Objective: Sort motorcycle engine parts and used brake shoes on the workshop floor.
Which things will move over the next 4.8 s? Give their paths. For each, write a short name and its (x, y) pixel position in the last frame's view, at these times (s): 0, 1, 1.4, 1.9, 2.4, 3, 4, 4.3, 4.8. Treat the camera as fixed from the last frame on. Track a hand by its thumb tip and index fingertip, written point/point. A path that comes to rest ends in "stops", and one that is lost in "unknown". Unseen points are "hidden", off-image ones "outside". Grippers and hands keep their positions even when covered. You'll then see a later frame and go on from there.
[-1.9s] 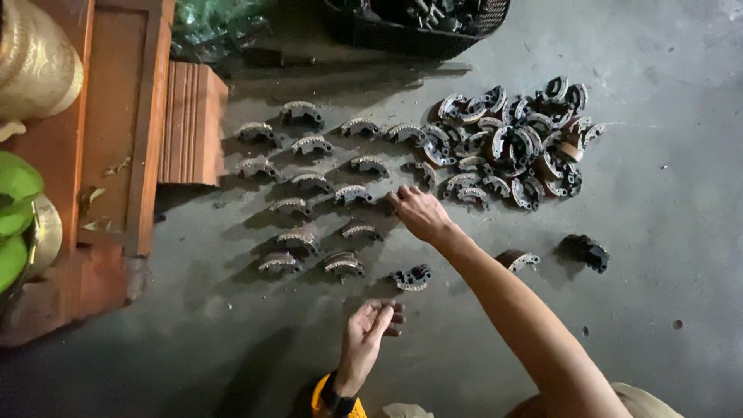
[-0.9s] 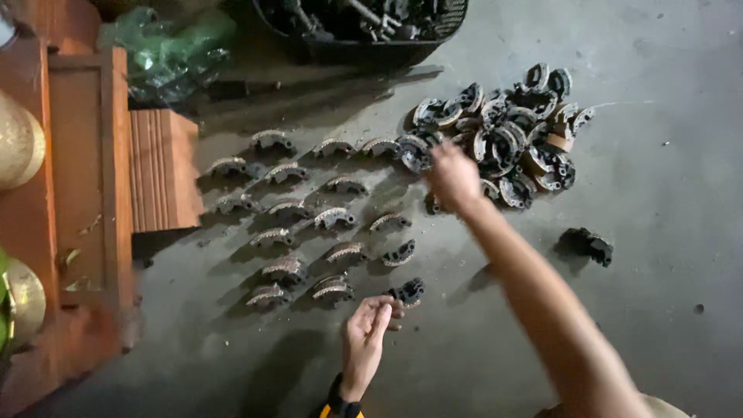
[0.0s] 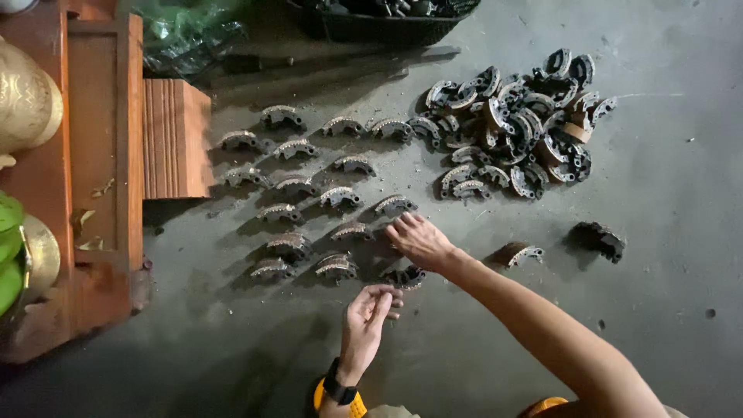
silver-sided brake shoe stack: (520, 254) (520, 254) hidden hidden hidden (493, 265) (379, 207) (381, 209) (392, 205)
curved grooved brake shoe: (396, 206) (375, 206) (393, 156) (387, 163) (390, 165) stops
dark curved brake shoe: (395, 236) (378, 212) hidden hidden hidden hidden hidden hidden hidden
left hand: (387, 296)/(395, 292) (382, 299)/(389, 296) (378, 297)/(385, 293) (384, 298)/(389, 293) (380, 297)/(387, 291) (405, 306)/(413, 303) (392, 310)/(400, 305) (377, 302)/(386, 297) (394, 283)/(391, 278)
right hand: (396, 252)/(394, 233) (385, 219)/(371, 202) (400, 161)/(394, 153) (392, 166)/(387, 156) (401, 174)/(387, 148) (504, 281)/(484, 258) (383, 217)/(374, 196) (402, 219)/(383, 190) (446, 301)/(438, 279)

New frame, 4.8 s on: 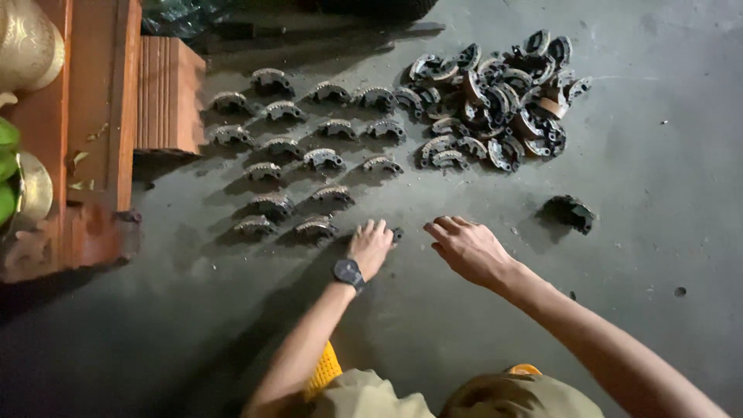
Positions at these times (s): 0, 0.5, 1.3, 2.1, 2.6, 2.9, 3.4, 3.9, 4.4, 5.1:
worn brake shoe stack: (389, 236) (398, 265) (413, 277) (418, 285) (419, 286) (429, 289) (421, 298) (405, 229) (384, 197) (386, 196)
left hand: (386, 242)/(383, 237) (387, 243)/(400, 267) (413, 256)/(405, 293) (414, 255)/(421, 283) (425, 262)/(427, 313) (419, 243)/(427, 314) (411, 246)/(423, 299) (372, 241)/(418, 260) (380, 266)/(406, 277) (380, 268)/(404, 281)
right hand: (434, 250)/(427, 229) (452, 273)/(445, 257) (478, 260)/(483, 242) (440, 308)/(437, 284) (509, 265)/(512, 242) (468, 299)/(465, 273) (441, 316)/(423, 287) (407, 237)/(404, 227) (405, 207)/(386, 184) (415, 204)/(392, 179)

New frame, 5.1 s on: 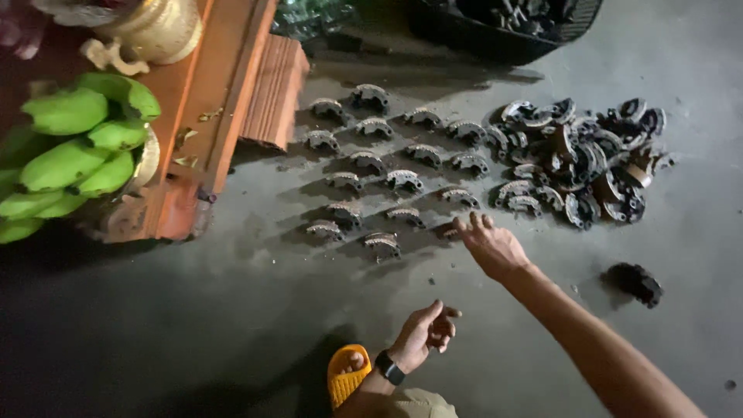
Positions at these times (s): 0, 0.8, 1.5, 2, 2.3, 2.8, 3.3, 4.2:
left hand: (436, 300)/(457, 319) (438, 298)/(455, 313) (441, 297)/(457, 311) (439, 300)/(455, 312) (439, 299)/(456, 312) (436, 298)/(452, 310) (439, 297)/(456, 310) (422, 237)/(432, 241)
right hand: (481, 247)/(464, 218) (494, 300)/(493, 283) (492, 300)/(492, 283) (489, 301)/(490, 284) (487, 299)/(488, 284) (484, 299)/(482, 281) (484, 300)/(484, 283) (483, 303)/(478, 280)

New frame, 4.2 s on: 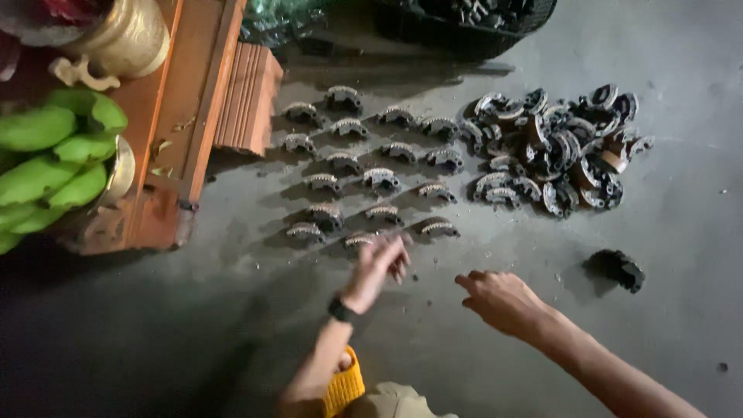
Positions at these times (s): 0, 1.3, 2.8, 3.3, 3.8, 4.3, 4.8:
grooved brake shoe stack: (396, 116) (424, 172) (479, 310) (474, 310) (463, 289) (478, 257) (473, 256)
left hand: (397, 241)/(409, 244) (427, 186)/(430, 165) (464, 329)/(473, 282) (470, 317)/(467, 308) (468, 300)/(462, 301) (461, 310)/(457, 306) (461, 310)/(457, 315)
right hand: (465, 304)/(459, 280) (483, 279)/(477, 242) (489, 319)/(485, 284) (471, 335)/(471, 303) (467, 295)/(471, 288) (481, 270)/(479, 252) (477, 271)/(477, 248)

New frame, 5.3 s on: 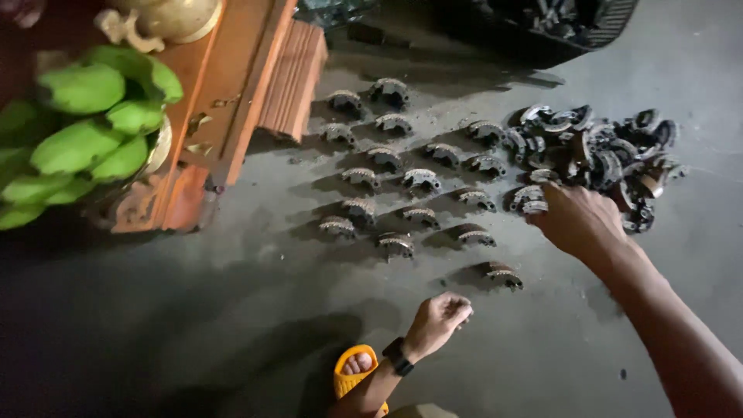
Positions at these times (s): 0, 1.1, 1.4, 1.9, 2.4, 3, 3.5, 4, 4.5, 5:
bright metal brake shoe stack: (421, 180) (452, 148) (446, 109) (457, 126) (460, 120) stops
brown brake shoe stack: (419, 216) (419, 216) (419, 216) (419, 216) (419, 216) (419, 216) (425, 199) (426, 188) stops
left hand: (468, 309)/(468, 307) (444, 293)/(449, 295) (443, 285)/(449, 286) (444, 285)/(448, 286) (446, 282)/(452, 283) (439, 286)/(444, 284) (391, 290)/(400, 288) (391, 305)/(400, 302) (393, 309)/(400, 305) (394, 310)/(402, 306)
right hand: (531, 222)/(549, 199) (462, 145)/(462, 140) (461, 103)/(454, 101) (469, 127)/(456, 117) (463, 129)/(463, 110) (450, 189)/(452, 168) (433, 207)/(426, 192) (432, 201)/(426, 182) (438, 199)/(432, 180) (438, 199)/(432, 171)

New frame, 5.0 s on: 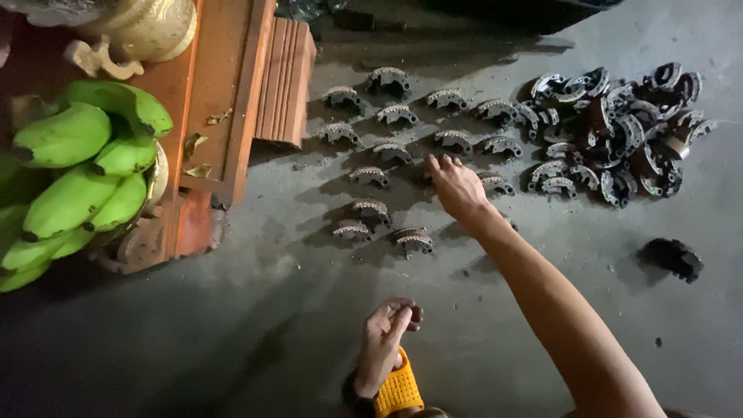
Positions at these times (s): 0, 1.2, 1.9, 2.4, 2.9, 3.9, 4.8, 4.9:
black stack of brake shoes: (673, 259) (673, 259) (673, 259) (673, 259) (673, 259) (703, 267) (643, 286) (621, 299)
grooved brake shoe stack: (533, 251) (533, 251) (533, 251) (533, 251) (510, 259) (500, 309) (511, 312) (516, 315)
brown brake shoe stack: (432, 172) hidden (419, 156) stops
grooved brake shoe stack: (391, 152) (394, 150) (443, 190) (449, 300) (460, 304) (485, 314) (494, 318) (497, 321)
left hand: (407, 311)/(414, 305) (408, 306)/(413, 302) (419, 215)/(425, 182) (445, 277)/(457, 279) (472, 291)/(472, 285) (492, 306)/(495, 288) (506, 312)/(508, 295) (511, 316)/(514, 297)
right hand: (443, 184)/(434, 154) (401, 160)/(390, 138) (441, 203)/(445, 189) (541, 273)/(543, 241) (512, 262)/(512, 243) (694, 272)/(706, 256) (645, 285)/(637, 275) (619, 294)/(623, 276)

